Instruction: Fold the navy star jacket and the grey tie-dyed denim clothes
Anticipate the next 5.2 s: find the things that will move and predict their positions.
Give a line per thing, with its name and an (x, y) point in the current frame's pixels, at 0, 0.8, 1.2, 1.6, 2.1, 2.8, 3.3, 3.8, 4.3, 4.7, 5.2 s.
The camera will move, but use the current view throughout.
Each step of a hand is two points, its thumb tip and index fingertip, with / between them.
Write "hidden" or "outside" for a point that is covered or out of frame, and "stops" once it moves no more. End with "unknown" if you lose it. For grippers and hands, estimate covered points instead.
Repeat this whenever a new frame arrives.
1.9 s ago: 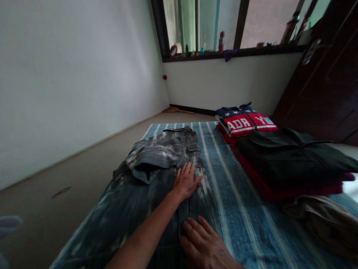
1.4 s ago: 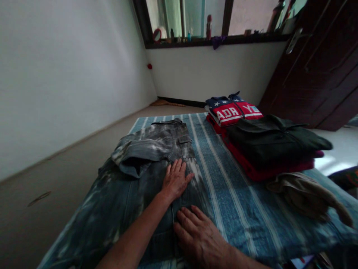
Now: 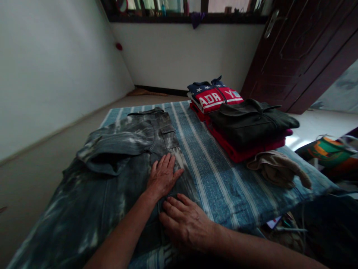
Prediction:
grey tie-dyed denim jacket: (126, 178) (126, 178) (126, 178) (126, 178) (126, 178) (126, 178) (120, 183) (117, 181) (120, 180) stops
left hand: (180, 169)/(174, 157) (174, 172)/(177, 162) (171, 180)/(171, 165) (168, 185)/(166, 168) (167, 190)/(160, 172) (94, 180)/(108, 182) (87, 163)/(103, 159) (78, 162)/(75, 160) (72, 159)/(71, 157) (47, 157)/(50, 154) (20, 169)/(28, 156)
right hand: (164, 233)/(161, 220) (158, 166)/(160, 164) (159, 165)/(160, 167) (158, 170)/(158, 170) (159, 171)/(158, 168) (150, 160)/(153, 152) (150, 160)/(153, 152) (150, 160)/(153, 153) (141, 163)/(141, 148) (139, 160)/(141, 159) (143, 161)/(139, 155)

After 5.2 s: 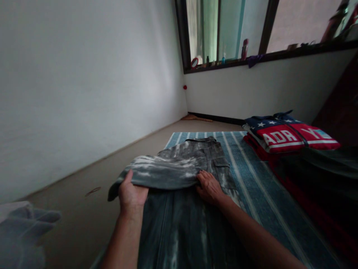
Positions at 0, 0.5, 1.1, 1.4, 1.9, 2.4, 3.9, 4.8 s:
left hand: (133, 171)/(138, 162) (127, 180)/(132, 173) (118, 177)/(125, 169) (118, 177)/(124, 169) (113, 174)/(121, 166) (102, 174)/(110, 168) unknown
right hand: (198, 187)/(196, 178) (198, 184)/(198, 188) (187, 183)/(193, 171) (191, 182)/(194, 176) (192, 183)/(194, 179) (188, 177)/(191, 168) unknown

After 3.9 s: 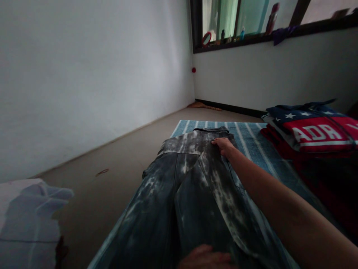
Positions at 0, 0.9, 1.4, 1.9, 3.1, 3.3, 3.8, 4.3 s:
grey tie-dyed denim jacket: hidden (193, 196) (191, 190) (191, 198) (207, 226) stops

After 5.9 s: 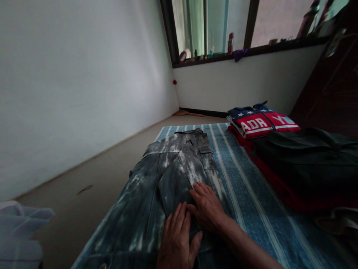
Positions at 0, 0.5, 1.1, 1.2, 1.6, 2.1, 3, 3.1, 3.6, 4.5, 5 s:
grey tie-dyed denim jacket: (172, 196) (172, 196) (172, 196) (172, 196) (172, 196) (172, 196) (172, 196) (172, 196) (172, 196) (175, 179) (176, 175)
left hand: (197, 232)/(191, 211) (197, 233)/(192, 212) (197, 234)/(192, 212) (196, 234)/(192, 212) (197, 235)/(192, 213) (197, 235)/(192, 213) (197, 234)/(192, 213) (197, 234)/(192, 212) (185, 219)/(186, 207) (201, 173)/(204, 171) (199, 170)/(200, 171)

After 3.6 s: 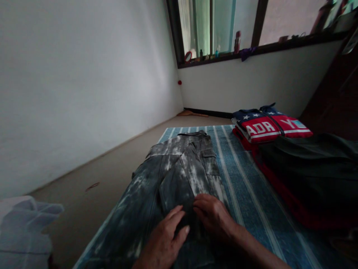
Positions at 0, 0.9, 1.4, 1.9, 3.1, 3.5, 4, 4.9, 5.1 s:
grey tie-dyed denim jacket: (176, 197) (175, 188) (176, 185) (176, 184) (176, 184) (176, 183) (176, 183) (175, 187) (175, 188)
left hand: (184, 228)/(187, 214) (203, 177)/(206, 176) (201, 175)/(202, 176) (197, 173)/(198, 173) (195, 172)/(195, 172) (196, 172)/(196, 172) (202, 177)/(204, 176) (203, 177)/(206, 176) (194, 164)/(197, 163)
right hand: (197, 207)/(194, 211) (220, 181)/(218, 185) (221, 184)/(220, 186) (215, 191)/(211, 187) (214, 194)/(209, 189) (213, 193)/(208, 190) (215, 190)/(210, 187) (210, 194)/(206, 191) (210, 193)/(206, 191)

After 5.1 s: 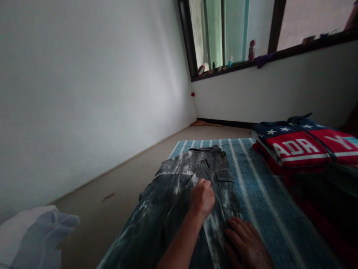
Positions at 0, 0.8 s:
left hand: (209, 189)/(213, 187) (221, 177)/(207, 169)

